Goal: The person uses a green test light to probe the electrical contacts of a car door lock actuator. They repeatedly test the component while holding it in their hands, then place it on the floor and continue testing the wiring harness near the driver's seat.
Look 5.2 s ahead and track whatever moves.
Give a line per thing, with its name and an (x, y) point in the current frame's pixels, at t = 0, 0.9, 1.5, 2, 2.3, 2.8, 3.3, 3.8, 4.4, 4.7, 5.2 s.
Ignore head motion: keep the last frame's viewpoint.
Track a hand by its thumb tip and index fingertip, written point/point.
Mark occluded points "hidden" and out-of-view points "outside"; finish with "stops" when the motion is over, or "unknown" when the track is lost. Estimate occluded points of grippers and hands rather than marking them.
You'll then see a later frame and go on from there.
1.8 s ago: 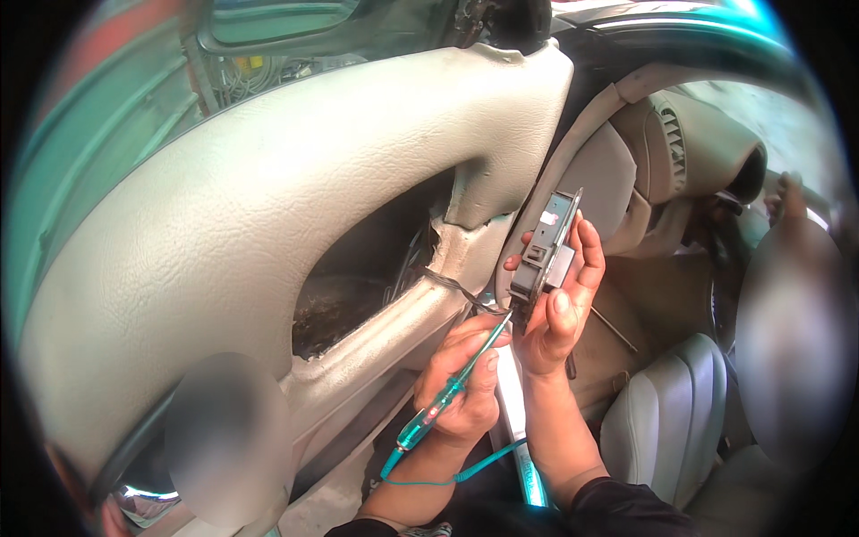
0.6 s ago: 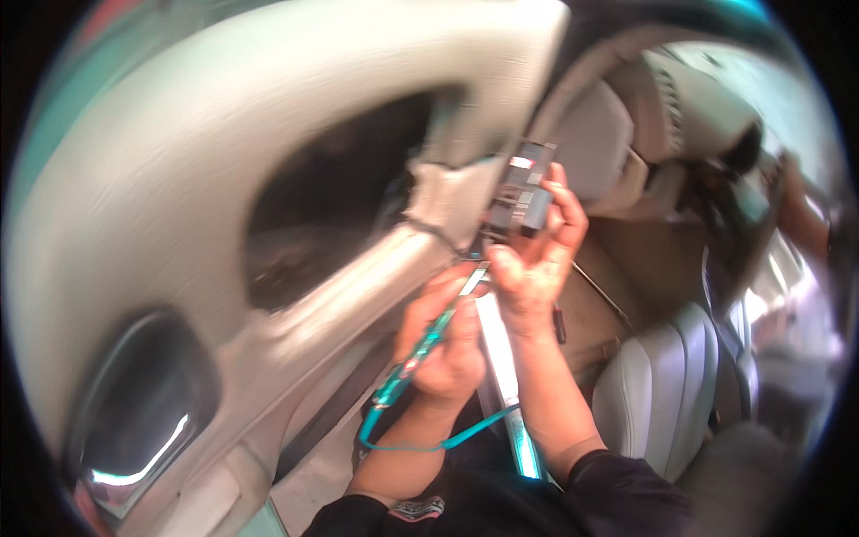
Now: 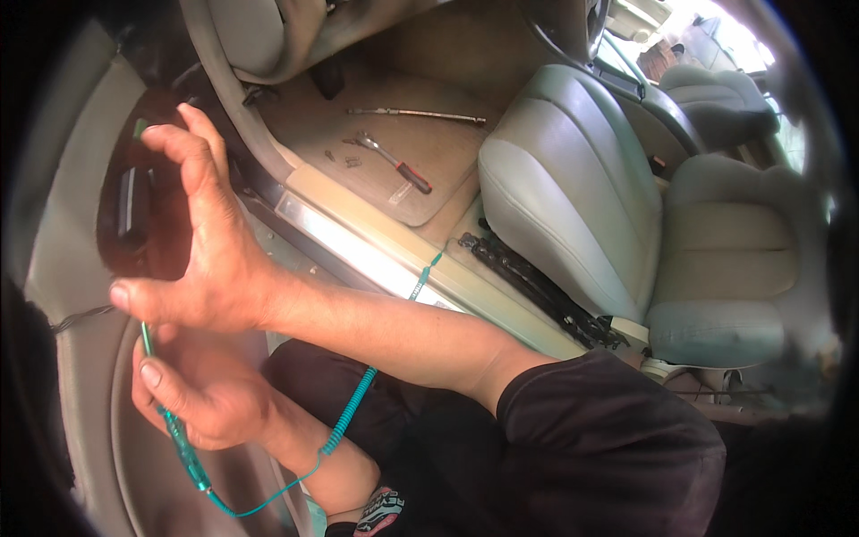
green test light with coiled cord: (177, 432) (281, 310) (313, 294) (312, 268) (345, 263) (334, 265) (310, 204) (432, 169) (427, 165) (443, 145) (438, 163)
door switch module with wood trim: (141, 201) (46, 379) hidden hidden hidden hidden hidden hidden hidden hidden hidden
left hand: (140, 376)/(143, 341) (306, 256)/(303, 251) (358, 234)/(356, 239) (360, 228)/(361, 230) (396, 227)/(394, 229) (382, 228)/(374, 229) (362, 177)/(360, 175) (456, 179)/(453, 178) (452, 174)/(452, 178) (464, 163)/(464, 168) (457, 177)/(457, 176)

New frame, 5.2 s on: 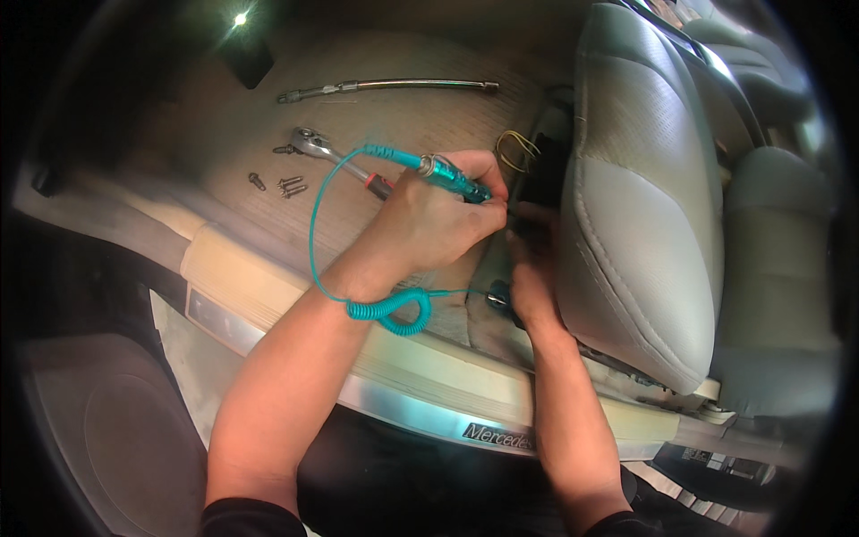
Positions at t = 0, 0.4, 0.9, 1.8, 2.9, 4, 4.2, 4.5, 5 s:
green test light with coiled cord: (455, 180) (461, 197) (457, 283) (467, 263) (451, 284) (457, 277) (470, 285) (463, 274) (467, 276)
left hand: (495, 208)/(495, 204) (500, 223)/(498, 216) (496, 264)/(490, 255) (507, 254)/(501, 241) (489, 260)/(484, 247) (496, 260)/(490, 248) stops
right hand: (509, 238)/(521, 211) (506, 233)/(513, 208) (503, 239)/(508, 212) stops

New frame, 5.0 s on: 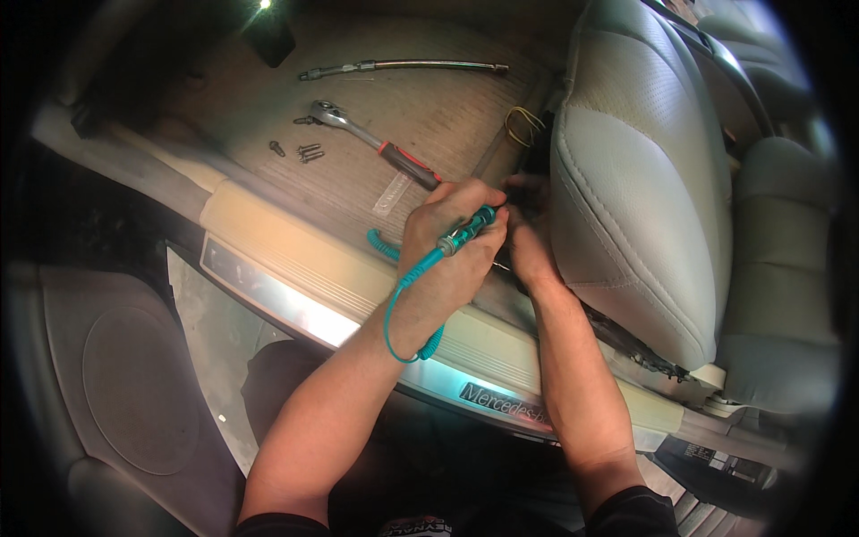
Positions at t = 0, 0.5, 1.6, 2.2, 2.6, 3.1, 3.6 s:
green test light with coiled cord: (468, 231) (463, 224) (466, 231) (432, 193) (444, 200) (438, 212) (456, 222)
left hand: (501, 214)/(496, 201) (500, 214)/(494, 202) (504, 214)/(500, 201) (491, 191)/(488, 188) (496, 196)/(489, 192) (493, 201)/(487, 196) (501, 212)/(494, 203)

